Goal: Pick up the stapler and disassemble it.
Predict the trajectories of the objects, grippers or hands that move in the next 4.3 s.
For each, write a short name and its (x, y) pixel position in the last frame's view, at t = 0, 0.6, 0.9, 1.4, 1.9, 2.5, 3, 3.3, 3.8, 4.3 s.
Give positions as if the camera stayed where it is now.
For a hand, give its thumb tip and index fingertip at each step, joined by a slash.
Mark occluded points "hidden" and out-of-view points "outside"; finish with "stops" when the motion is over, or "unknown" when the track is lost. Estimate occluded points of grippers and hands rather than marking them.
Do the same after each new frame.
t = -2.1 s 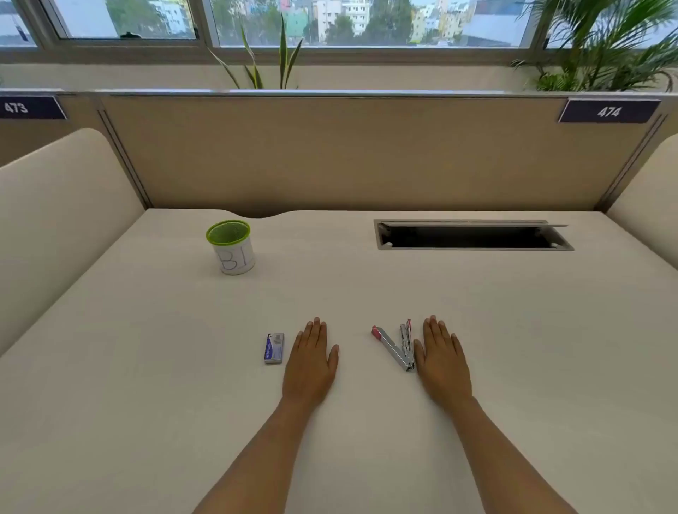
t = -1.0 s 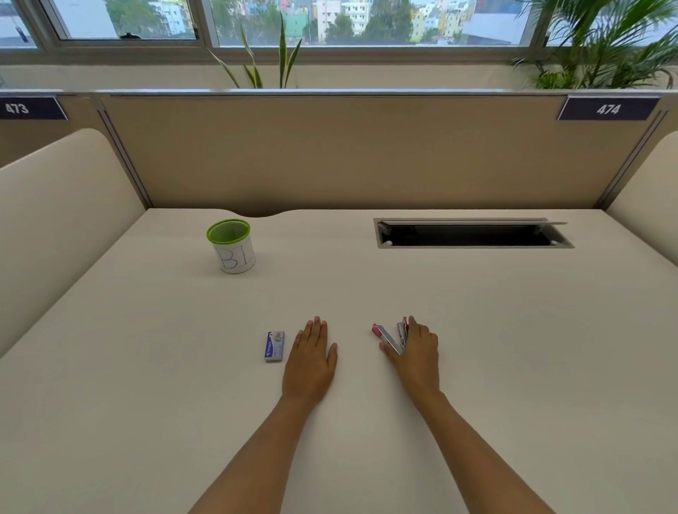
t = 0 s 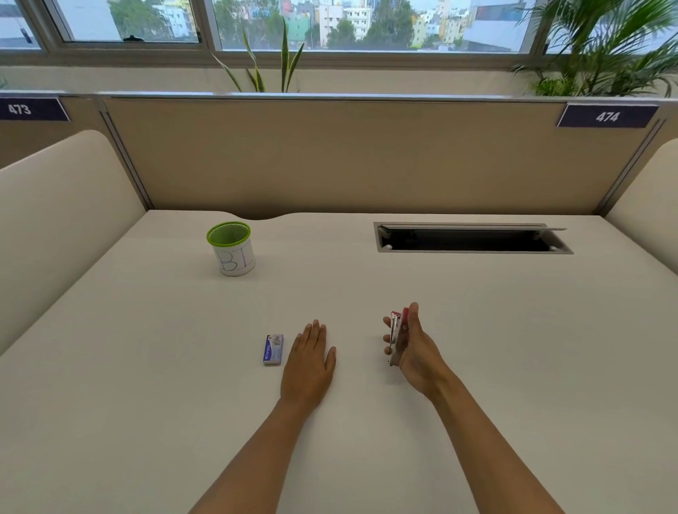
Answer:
silver stapler with pink tips: (397, 335) (396, 307) (387, 304) (386, 302) (379, 310) (370, 314) (369, 314) (369, 315) (377, 320) (383, 322)
left hand: (330, 345)/(319, 319) (342, 312)/(345, 301) (366, 297)/(365, 285) (371, 298)/(369, 291) (363, 294)/(361, 285) (364, 294)/(368, 282) (367, 294)/(367, 279) (368, 294)/(373, 282) (371, 297)/(375, 287) (372, 298)/(376, 290)
right hand: (413, 304)/(382, 318) (380, 309)/(393, 287) (372, 311)/(382, 284) (374, 311)/(383, 290) (375, 301)/(384, 281) (373, 306)/(376, 298) (371, 302)/(374, 298) (370, 304)/(372, 301) (370, 305)/(375, 305) (378, 291)/(371, 301)

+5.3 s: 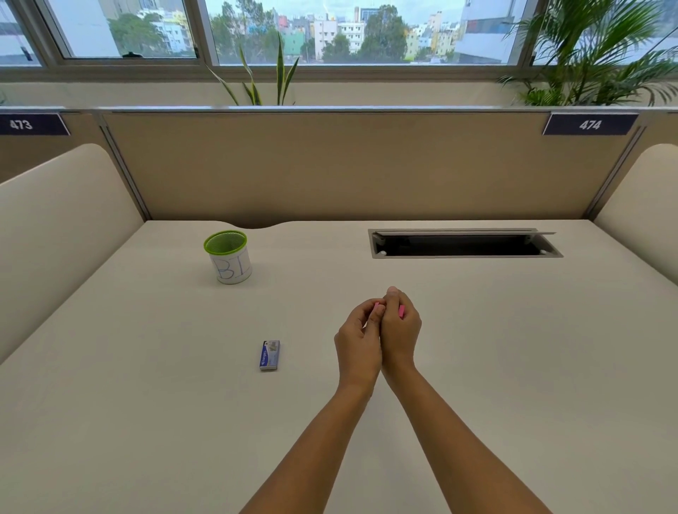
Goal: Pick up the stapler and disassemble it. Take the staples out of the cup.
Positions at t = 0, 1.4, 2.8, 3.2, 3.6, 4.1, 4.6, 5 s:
silver stapler with pink tips: (394, 316) (372, 319) (360, 318) (364, 324) (371, 324) (359, 330) (369, 335) (367, 330)
left hand: (376, 305)/(385, 298) (353, 302)/(356, 295) (340, 291)/(344, 286) (347, 300)/(352, 294) (357, 302)/(358, 294) (350, 297)/(352, 291) (357, 299)/(360, 294) (348, 294)/(354, 292)
right hand: (392, 290)/(378, 309) (366, 283)/(360, 302) (350, 293)/(352, 291) (356, 287)/(357, 296) (370, 281)/(369, 281) (352, 311)/(352, 306) (357, 310)/(361, 312) (365, 304)/(369, 302)

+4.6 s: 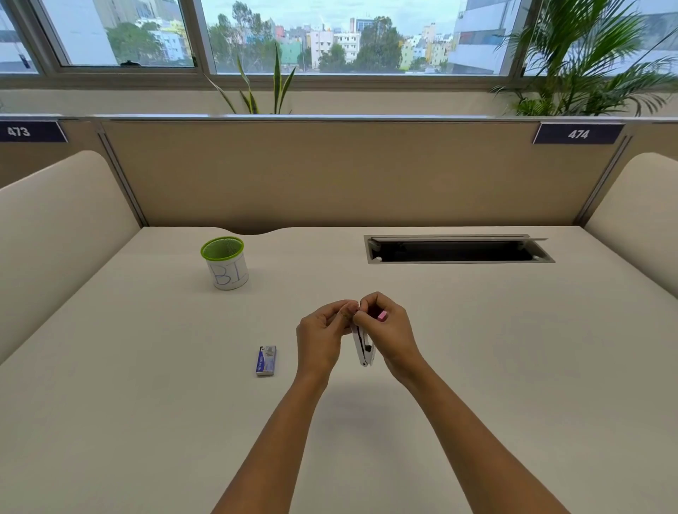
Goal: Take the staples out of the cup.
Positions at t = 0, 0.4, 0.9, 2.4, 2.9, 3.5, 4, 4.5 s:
silver stapler with pink tips: (364, 339) (362, 334) (358, 298) (353, 342) (354, 346) (351, 341) (352, 333) (354, 336)
left hand: (352, 304)/(356, 299) (344, 298)/(350, 297) (302, 292)/(315, 290) (357, 315)/(369, 326) (356, 319)/(369, 329) (354, 315)/(368, 324) (356, 315)/(366, 317) (359, 319)/(370, 321)
right hand: (353, 315)/(356, 316) (361, 308)/(364, 307) (416, 267)/(403, 282) (365, 301)/(362, 291) (358, 306)/(358, 300) (356, 314)/(361, 315) (371, 306)/(366, 298) (369, 313)/(367, 304)

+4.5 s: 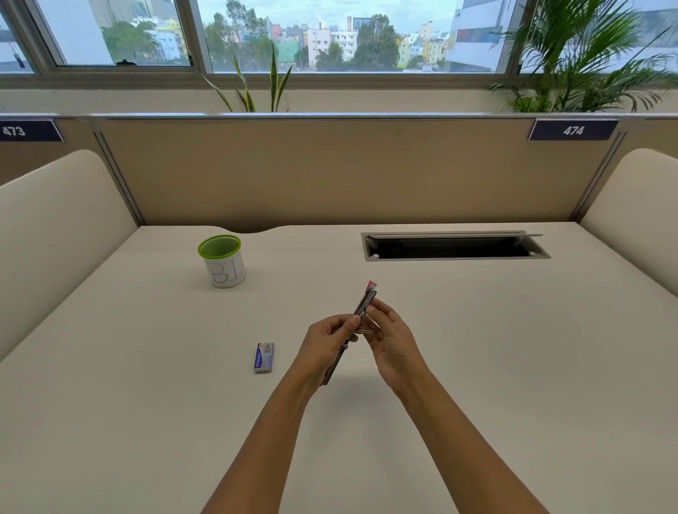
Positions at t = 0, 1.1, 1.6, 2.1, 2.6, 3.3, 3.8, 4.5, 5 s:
silver stapler with pink tips: (351, 332) (349, 332) (347, 354) (350, 357) (349, 359) (348, 359) (346, 356) (344, 353) (364, 337)
left hand: (356, 315)/(366, 317) (357, 318)/(363, 325) (342, 355)/(337, 357) (355, 333)/(364, 343) (357, 333)/(366, 344) (357, 331)/(364, 344) (355, 329)/(364, 343) (351, 326)/(357, 338) (366, 338)/(360, 333)
right hand: (365, 309)/(363, 300) (362, 318)/(363, 301) (392, 340)/(385, 335) (382, 326)/(373, 317) (385, 334)/(372, 320) (374, 337)/(361, 332) (386, 338)/(365, 325) (394, 338)/(387, 323) (379, 333)/(367, 326)

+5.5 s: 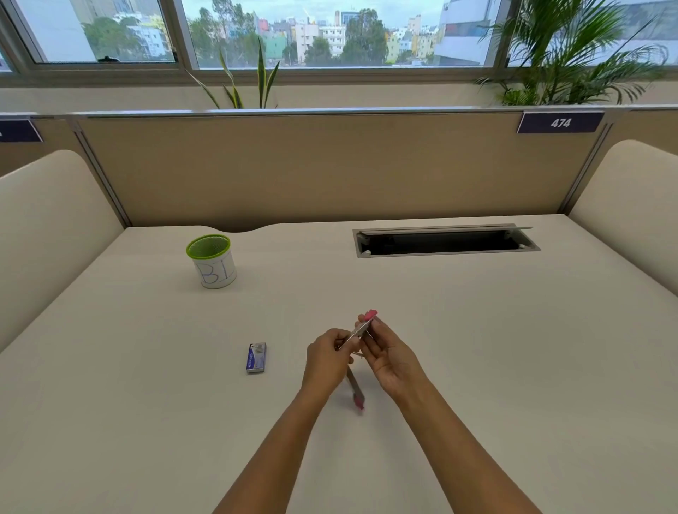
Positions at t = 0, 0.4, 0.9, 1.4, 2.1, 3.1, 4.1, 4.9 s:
silver stapler with pink tips: (353, 350) (358, 355) (353, 349) (353, 349) (347, 343) (362, 337) (346, 361) (321, 349)
left hand: (356, 336)/(358, 339) (364, 329)/(380, 334) (361, 324)/(378, 329) (359, 320)/(375, 328) (356, 318)/(369, 324) (352, 334)/(348, 338) (360, 334)/(370, 345) (325, 338)/(324, 342)
right hand: (370, 323)/(362, 315) (367, 312)/(361, 303) (376, 304)/(375, 288) (377, 310)/(378, 296) (374, 314)/(360, 311) (354, 347)/(343, 336) (359, 329)/(359, 325) (366, 323)/(359, 315)

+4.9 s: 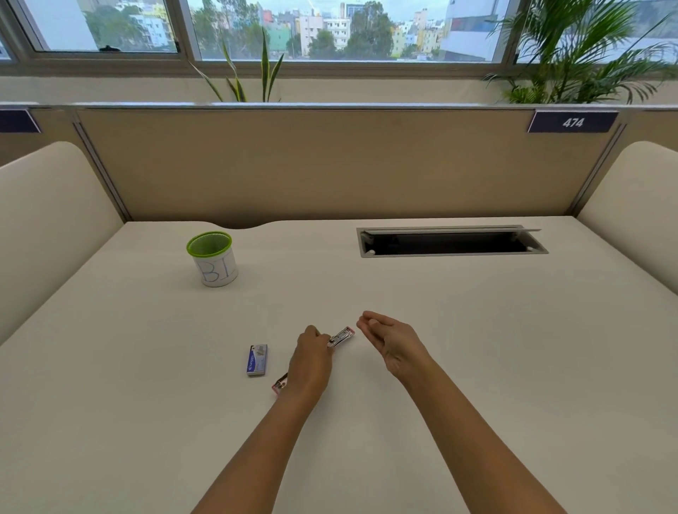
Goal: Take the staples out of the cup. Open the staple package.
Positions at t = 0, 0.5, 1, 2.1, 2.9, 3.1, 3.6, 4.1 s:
silver stapler with pink tips: (323, 352) (327, 353) (316, 364) (316, 364) (313, 361) (316, 360) hidden hidden
small blue staple box: (257, 359) (257, 359) (257, 359) (257, 359) (261, 376) (259, 378) (313, 354) (320, 353)
left hand: (327, 341)/(326, 345) (332, 346)/(330, 340) (288, 301)/(287, 296) (276, 295)/(278, 287) (278, 393)/(272, 351) (269, 395)/(266, 358) (316, 368)/(321, 338) (312, 363)/(327, 336)
right hand: (371, 327)/(363, 318) (347, 308)/(342, 303) (291, 258)/(289, 254) (254, 229)/(249, 229) (355, 339)/(349, 336) (363, 335)/(356, 333) (333, 330)/(321, 327) (333, 336)/(325, 329)

